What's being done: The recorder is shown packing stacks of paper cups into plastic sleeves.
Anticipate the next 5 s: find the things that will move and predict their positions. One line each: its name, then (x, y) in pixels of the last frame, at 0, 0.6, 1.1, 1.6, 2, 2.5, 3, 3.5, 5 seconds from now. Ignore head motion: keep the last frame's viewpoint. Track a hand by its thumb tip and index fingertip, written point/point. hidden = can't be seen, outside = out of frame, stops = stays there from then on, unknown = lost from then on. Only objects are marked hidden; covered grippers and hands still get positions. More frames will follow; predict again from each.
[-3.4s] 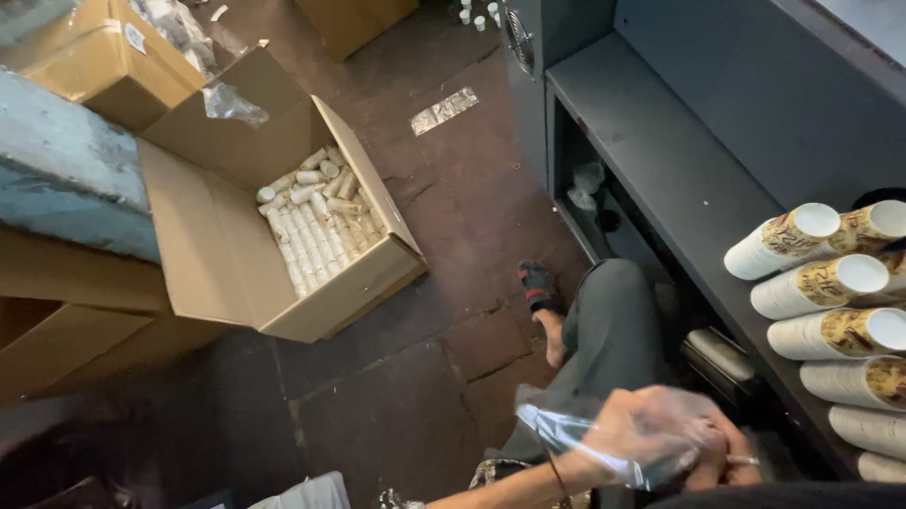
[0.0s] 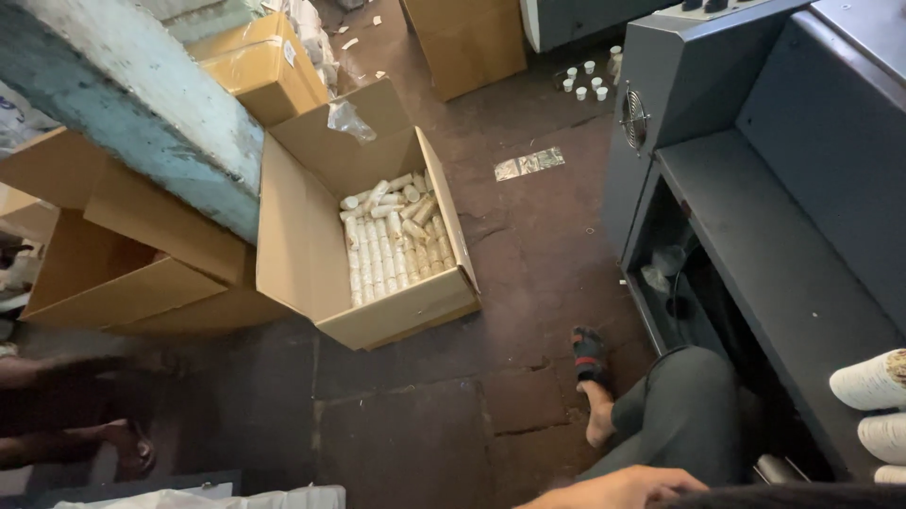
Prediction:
printed paper cup stack: outside outside outside outside outside outside outside (443, 305) hidden
bundle of clear plastic sleeves: hidden (701, 483) outside outside outside outside outside (475, 424) outside
clear plastic sleeve: hidden hidden outside outside outside outside outside (458, 308) hidden
left hand: outside/(700, 494) (684, 504)/outside outside outside outside outside outside (457, 354)/(488, 347) outside

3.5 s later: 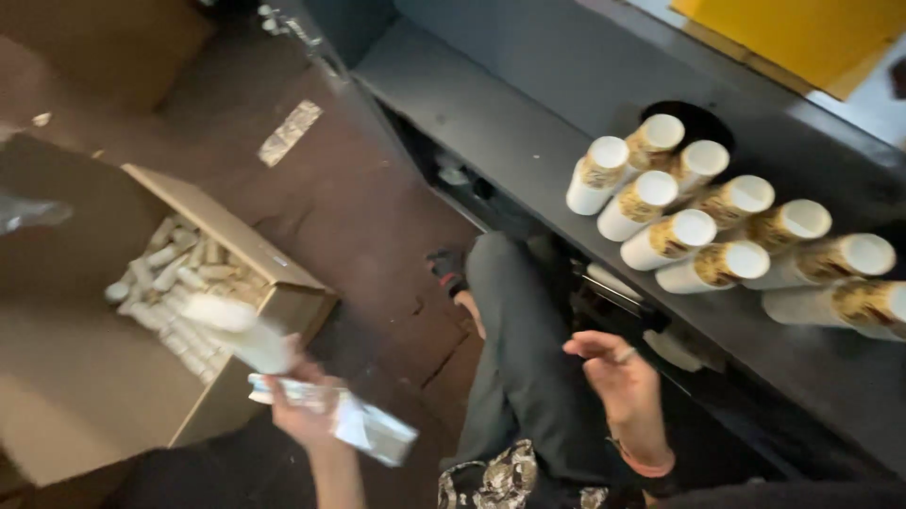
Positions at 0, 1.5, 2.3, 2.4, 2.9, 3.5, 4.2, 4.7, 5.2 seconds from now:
printed paper cup stack: (712, 266) (712, 266) (712, 266) (712, 266) (603, 397) (539, 446) hidden hidden hidden
bundle of clear plastic sleeves: (337, 416) (518, 392) (587, 363) (614, 348) (582, 372) (510, 408) (434, 389) (473, 382) (496, 400)
clear plastic sleeve: hidden (555, 417) (580, 432) (688, 360) (592, 408) (550, 434) hidden hidden hidden
left hand: (274, 374)/(302, 343) (555, 385)/(559, 396) (627, 393)/(626, 395) (681, 347)/(682, 347) (625, 342)/(634, 347) (543, 426)/(548, 414) (395, 357)/(415, 352) (422, 346)/(453, 344) (462, 352)/(488, 355)
right hand: (576, 365)/(569, 342) (601, 371)/(582, 372) (684, 407)/(676, 402) (740, 333)/(738, 323) (663, 360)/(655, 363) (610, 363)/(581, 363) (471, 435)/(473, 397) (505, 413)/(504, 394) (512, 428)/(515, 405)

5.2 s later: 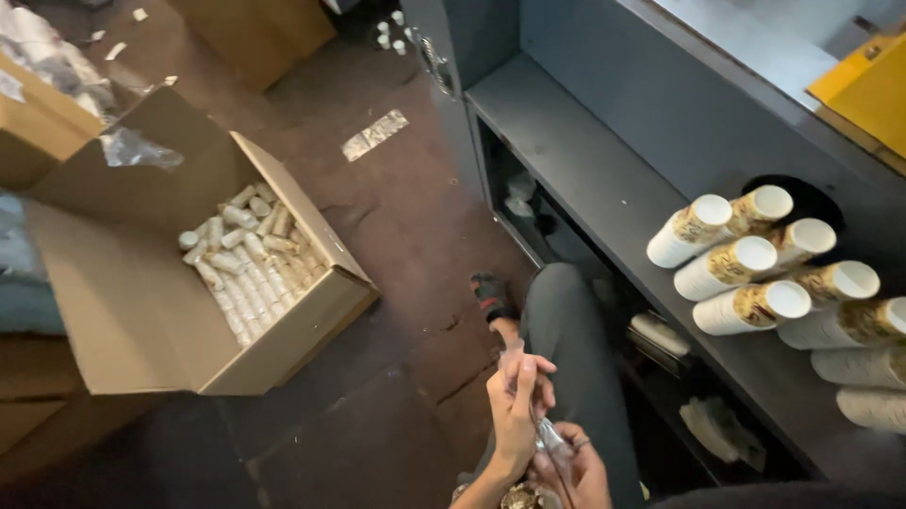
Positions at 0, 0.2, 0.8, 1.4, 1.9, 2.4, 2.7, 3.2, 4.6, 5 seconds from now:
printed paper cup stack: (873, 410) (873, 410) (873, 410) (873, 410) (873, 410) (873, 410) (878, 466) (556, 476) hidden hidden
bundle of clear plastic sleeves: (538, 420) (573, 438) (565, 494) (605, 422) (645, 468) (752, 481) (781, 504) (618, 415) hidden hidden
clear plastic sleeve: hidden hidden (614, 429) (624, 457) (575, 478) outside (870, 437) (577, 479) hidden hidden
left hand: (529, 360)/(551, 371) (577, 370)/(580, 366) (614, 435)/(615, 431) (656, 443)/(659, 446) (662, 487)/(655, 489) outside (859, 452)/(861, 450) (649, 459)/(643, 460) unknown
right hand: (541, 455)/(547, 435) (566, 458)/(582, 415) (642, 427)/(638, 444) (675, 440)/(657, 417) (675, 499)/(666, 508) outside outside outside/(621, 483) (640, 420)/(631, 396) (614, 429)/(610, 428)

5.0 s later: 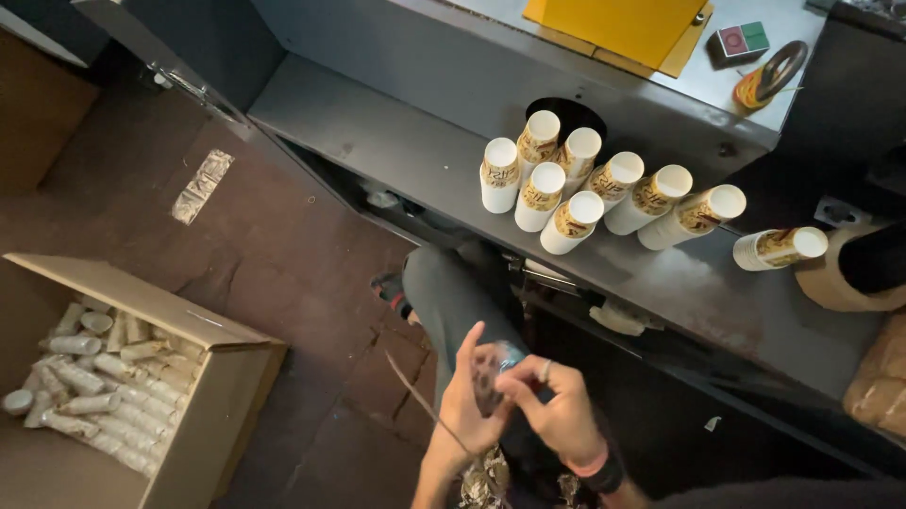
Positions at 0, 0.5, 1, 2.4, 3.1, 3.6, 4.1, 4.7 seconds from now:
printed paper cup stack: (572, 222) (572, 222) (572, 222) (569, 318) (510, 447) hidden hidden hidden
clear plastic sleeve: (494, 375) (513, 419) (511, 408) (575, 318) (510, 437) hidden hidden hidden
left hand: (511, 395)/(475, 329) (483, 374)/(503, 377) (504, 381)/(511, 381) (539, 292)/(548, 293) (514, 419)/(511, 402) unknown
right hand: (499, 385)/(499, 384) (529, 371)/(527, 375) (535, 358)/(525, 358) (593, 282)/(592, 271) (535, 377)/(524, 401) (539, 430)/(534, 396) outside outside

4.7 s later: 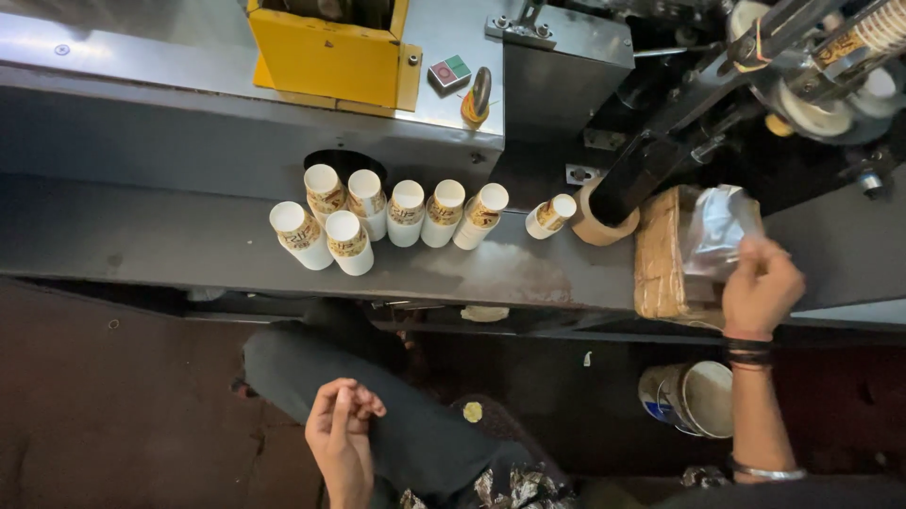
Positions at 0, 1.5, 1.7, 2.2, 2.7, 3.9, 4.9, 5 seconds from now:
printed paper cup stack: (480, 216) (480, 216) (480, 216) (480, 216) (480, 216) (480, 216) outside (387, 504)
bundle of clear plastic sleeves: (719, 233) (408, 470) outside (402, 426) (348, 462) (391, 348) (346, 438) (345, 461)
clear plastic sleeve: hidden hidden hidden hidden (354, 454) (447, 396) outside (386, 488)
left hand: (344, 389)/(356, 383) (405, 491)/(412, 479) (410, 484)/(415, 462) (423, 447)/(411, 426) (376, 428)/(383, 418) (450, 361)/(457, 363) (389, 462)/(389, 445) (378, 475)/(376, 451)
right hand: (746, 246)/(742, 247) (420, 384)/(405, 379) (394, 435)/(373, 433) (420, 376)/(416, 373) (412, 395)/(401, 412) (487, 340)/(485, 340) (396, 479)/(400, 500) (388, 424)/(387, 453)

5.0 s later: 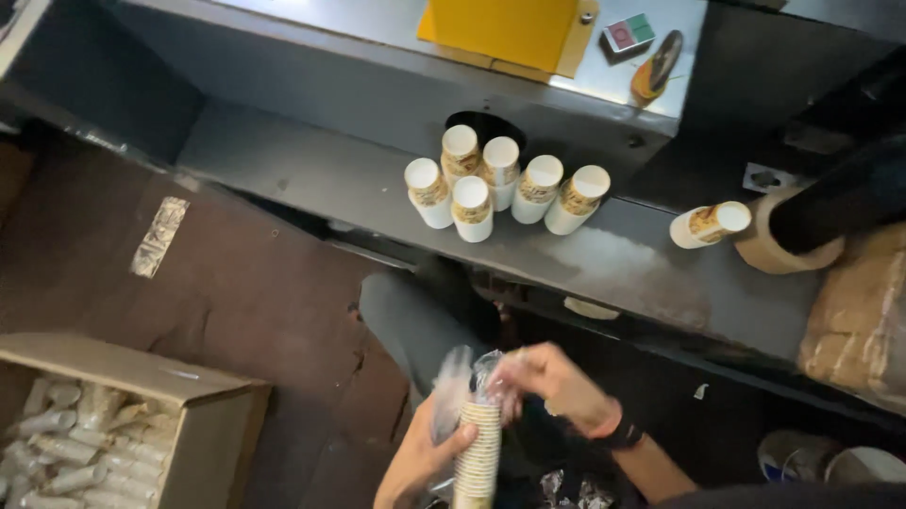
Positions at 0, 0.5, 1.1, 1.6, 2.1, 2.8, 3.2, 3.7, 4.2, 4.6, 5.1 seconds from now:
printed paper cup stack: (477, 455) (434, 446) hidden hidden hidden hidden hidden hidden hidden hidden hidden
printed paper cup stack: (473, 209) (473, 209) (473, 209) (473, 209) (473, 209) (473, 209) (473, 209) (473, 209) (473, 209) (473, 209) (494, 285)
bundle of clear plastic sleeves: (450, 403) (338, 419) (455, 373) (442, 390) (420, 385) (439, 373) (451, 378) (450, 391) (419, 466) (416, 285) (465, 300)
clear plastic sleeve: (480, 441) (434, 445) hidden hidden hidden hidden hidden hidden hidden hidden hidden
clear plastic sleeve: hidden hidden hidden (481, 371) (497, 398) (470, 384) (499, 397) (493, 386) (502, 427) (474, 344) (498, 289)
left hand: (476, 427)/(475, 403) (412, 451)/(405, 426) (466, 392)/(438, 342) (467, 381)/(466, 380) (462, 381)/(460, 368) (459, 362)/(478, 357) (482, 373)/(495, 360) (471, 385)/(485, 384) (495, 428)/(504, 424) (468, 288)/(472, 283) (476, 267)/(483, 270)
right hand: (498, 386)/(488, 410) (477, 404)/(464, 379) (457, 397)/(459, 386) (507, 362)/(509, 359) (552, 345)/(541, 344) (498, 356)/(485, 341) (500, 363)/(480, 351) (495, 355)/(485, 360) (497, 425)/(493, 423) (501, 269)/(499, 265) (515, 250)/(511, 242)

